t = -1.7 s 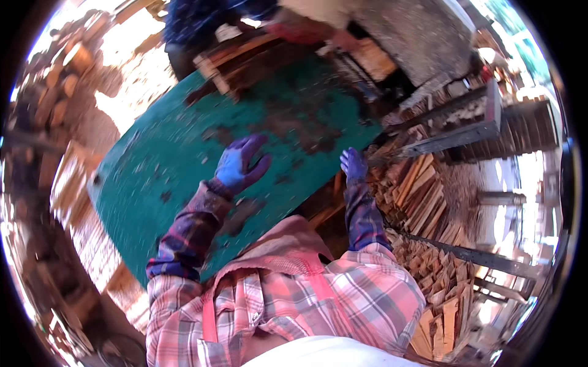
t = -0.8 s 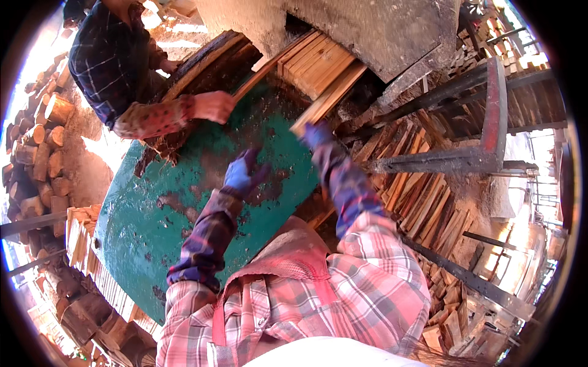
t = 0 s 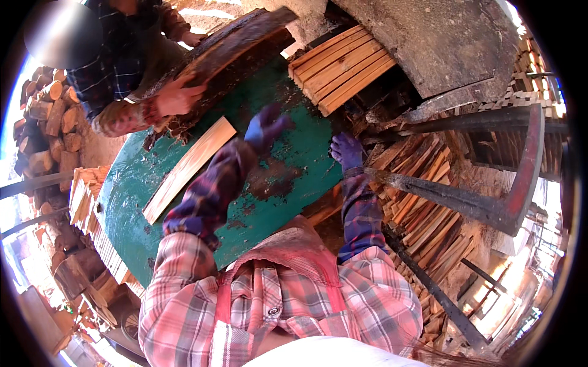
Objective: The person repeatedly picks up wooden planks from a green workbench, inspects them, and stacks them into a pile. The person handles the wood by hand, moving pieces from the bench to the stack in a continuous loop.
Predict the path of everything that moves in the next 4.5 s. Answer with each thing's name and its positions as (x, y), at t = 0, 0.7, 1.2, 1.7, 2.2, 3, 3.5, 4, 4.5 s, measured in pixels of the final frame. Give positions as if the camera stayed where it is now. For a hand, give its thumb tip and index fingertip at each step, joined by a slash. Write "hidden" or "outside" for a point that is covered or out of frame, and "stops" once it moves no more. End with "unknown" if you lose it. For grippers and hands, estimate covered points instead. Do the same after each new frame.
bundle of sawn planks: (342, 69) (340, 78) (304, 150) (165, 270) (95, 309) hidden hidden hidden hidden
thin pale edge slab: hidden hidden hidden hidden hidden hidden (394, 89) (410, 100) (237, 146)
left hand: (285, 117)/(282, 108) (295, 74)/(300, 77) (266, 204)/(274, 184) (161, 278)/(163, 257) (102, 312)/(98, 304) (111, 242)/(110, 220) (235, 194)/(222, 173) (283, 169)/(274, 150) (214, 184)/(211, 158)
right hand: (344, 133)/(338, 134) (350, 84)/(359, 87) (331, 174)/(323, 170) (193, 267)/(198, 258) (98, 292)/(97, 284) (205, 248)/(202, 230) (376, 128)/(388, 131) (398, 103)/(397, 110) (284, 193)/(282, 185)

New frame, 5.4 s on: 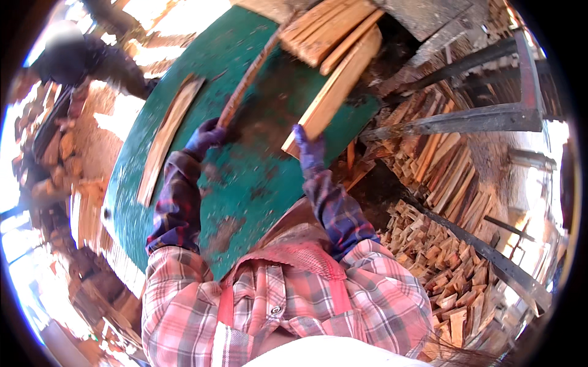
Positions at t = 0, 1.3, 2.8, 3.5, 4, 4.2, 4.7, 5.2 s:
bundle of sawn planks: (329, 28) (329, 28) outside hidden hidden hidden hidden hidden
bark-covered slab: (252, 73) (172, 121) stops
bark-covered slab: hidden hidden hidden hidden hidden (325, 3) (301, 26) (219, 146)
pale bark-edged plank: hidden hidden hidden hidden (364, 29) (364, 29) (343, 47) (303, 177)
left hand: (221, 129)/(222, 121) (204, 108)/(193, 100) (139, 340)/(132, 331) (154, 217)/(162, 215) (275, 67)/(287, 71) (294, 28)/(301, 28) (273, 43)/(276, 49) (204, 212)/(187, 196)
right hand: (296, 126)/(307, 124) (463, 248)/(457, 249) (130, 335)/(124, 321) (290, 181)/(301, 162) (359, 50)/(360, 53) (356, 43)/(356, 50) (307, 73)/(310, 74) (286, 227)/(289, 217)

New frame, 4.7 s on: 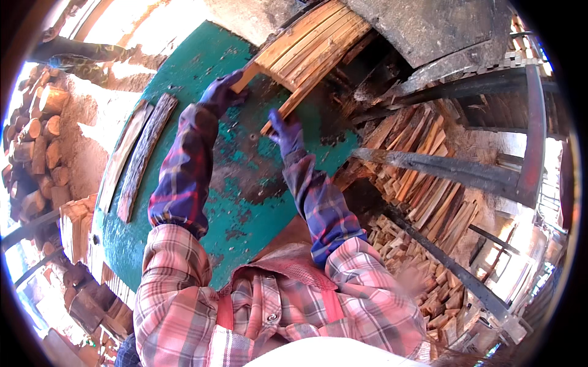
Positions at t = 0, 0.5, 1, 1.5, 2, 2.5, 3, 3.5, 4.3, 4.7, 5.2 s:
bundle of sawn planks: (311, 44) (311, 44) (311, 44) (311, 44) (256, 111) (143, 300) (91, 335) hidden hidden hidden hidden
bark-covered slab: (271, 50) (187, 184) (153, 151) stops
pale bark-edged plank: (314, 81) (265, 220) (396, 284) hidden hidden hidden hidden hidden hidden hidden hidden
bark-covered slab: hidden hidden hidden hidden hidden hidden hidden hidden (273, 16) (271, 22) (199, 109)
pale slab with bark back: hidden hidden hidden hidden hidden hidden hidden hidden (318, 45) (318, 45) (241, 181)
reddish wood offcut: hidden hidden hidden hidden hidden hidden hidden hidden (338, 38) (333, 56) hidden
left hand: (237, 74)/(243, 77) (179, 243)/(162, 227) (166, 176)/(152, 155) (206, 102)/(192, 94) (236, 149)/(238, 142) (155, 298)/(141, 283) (82, 306)/(82, 302) (126, 212)/(131, 208) (239, 55)/(244, 56) (254, 41)/(258, 45) (176, 171)/(170, 154)
right hand: (272, 112)/(277, 109) (252, 259)/(255, 249) (345, 293)/(352, 284) (397, 189)/(391, 184) (266, 114)/(261, 114) (171, 283)/(170, 276) (92, 312)/(78, 300) (300, 192)/(304, 182) (323, 41)/(334, 46) (336, 44)/(347, 42) (228, 202)/(236, 189)

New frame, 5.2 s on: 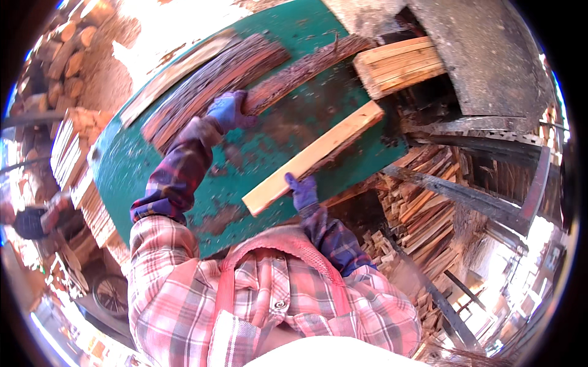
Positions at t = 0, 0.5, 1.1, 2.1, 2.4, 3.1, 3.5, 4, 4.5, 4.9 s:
bundle of sawn planks: (400, 67) (400, 67) (387, 69) (350, 106) (330, 118) (51, 202) (39, 173) hidden hidden hidden
bark-covered slab: (303, 72) (207, 86) (220, 91) (220, 91) (220, 91) (220, 91) (220, 91) hidden hidden hidden
pale slab with bark back: (314, 158) (224, 85) stops
reddish wood offcut: hidden hidden (395, 108) outside hidden hidden hidden hidden hidden hidden
bark-covered slab: hidden hidden hidden hidden hidden hidden hidden hidden (392, 30) (363, 42)
pale bark-edged plank: hidden hidden hidden hidden hidden hidden hidden (422, 86) (444, 74) (438, 89)
left hand: (251, 116)/(248, 96) (184, 133)/(162, 109) (362, 98)/(363, 56) (301, 146)/(306, 106) (287, 175)/(284, 133) (72, 226)/(59, 223) (133, 117)/(142, 113) (273, 110)/(277, 112) (366, 38)/(365, 43) (329, 49)/(329, 59)
right hand: (287, 172)/(295, 163) (288, 103)/(289, 101) (364, 115)/(366, 114) (436, 347)/(435, 341) (396, 196)/(384, 192) (51, 215)/(46, 201) (259, 146)/(268, 131) (305, 152)/(315, 138) (399, 79)/(394, 80) (352, 93)/(348, 95)

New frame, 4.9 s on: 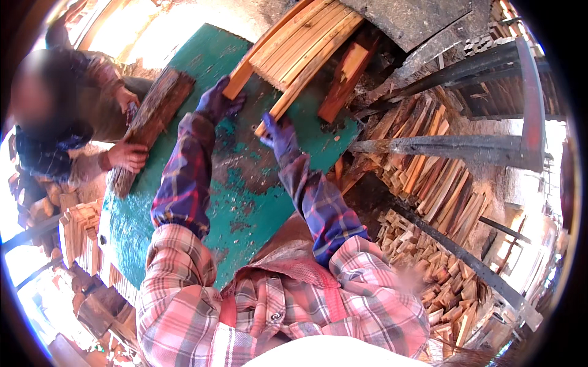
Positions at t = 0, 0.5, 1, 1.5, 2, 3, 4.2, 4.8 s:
bundle of sawn planks: (303, 41) (303, 41) (303, 41) (302, 69) (209, 196) (70, 288) hidden hidden
bark-covered slab: (262, 48) (185, 148) (181, 124) (181, 124) (181, 124) hidden hidden hidden
pale bark-edged plank: (308, 75) (216, 360) (454, 363) hidden hidden hidden hidden hidden
reddish wood offcut: (347, 78) (347, 78) (347, 78) (347, 78) (313, 111) (132, 205) hidden hidden
orange edge slab: hidden hidden hidden hidden hidden hidden (309, 17) (189, 131)
pale bark-edged plank: hidden hidden hidden hidden hidden hidden (355, 53) (258, 173)
left hand: (228, 79)/(239, 86) (174, 201)/(153, 188) (262, 130)/(234, 93) (271, 123)/(252, 79) (214, 244)/(186, 220) (80, 249)/(82, 244) (281, 29)/(287, 36) (153, 195)/(156, 196)
right hand: (268, 114)/(271, 116) (272, 270)/(276, 257) (434, 316)/(431, 318) (436, 238)/(440, 226) (290, 139)/(300, 126) (135, 236)/(137, 219) (337, 61)/(340, 63) (215, 239)/(213, 240)

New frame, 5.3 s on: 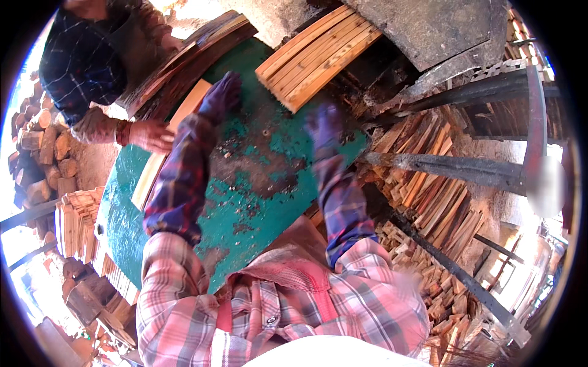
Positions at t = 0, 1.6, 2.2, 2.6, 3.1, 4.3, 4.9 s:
bundle of sawn planks: (318, 58) (86, 309) hidden hidden hidden hidden hidden
bundle of sawn planks: hidden (390, 34) (390, 34) (390, 34) (390, 34) (382, 43) (355, 54)
pale edge slab: hidden hidden hidden (403, 55) (411, 60) (200, 156) (200, 156)
left hand: (229, 77)/(238, 77) (88, 285)/(84, 282) (219, 247)/(229, 227) (277, 181)/(264, 157) (278, 178)/(265, 151) (377, 89)/(368, 40) (334, 41)/(328, 40)
right hand: (312, 107)/(310, 105) (94, 282)/(81, 261) (291, 225)/(309, 208) (400, 63)/(396, 71) (387, 62)/(393, 76) (350, 137)/(346, 132) (378, 61)/(380, 67)

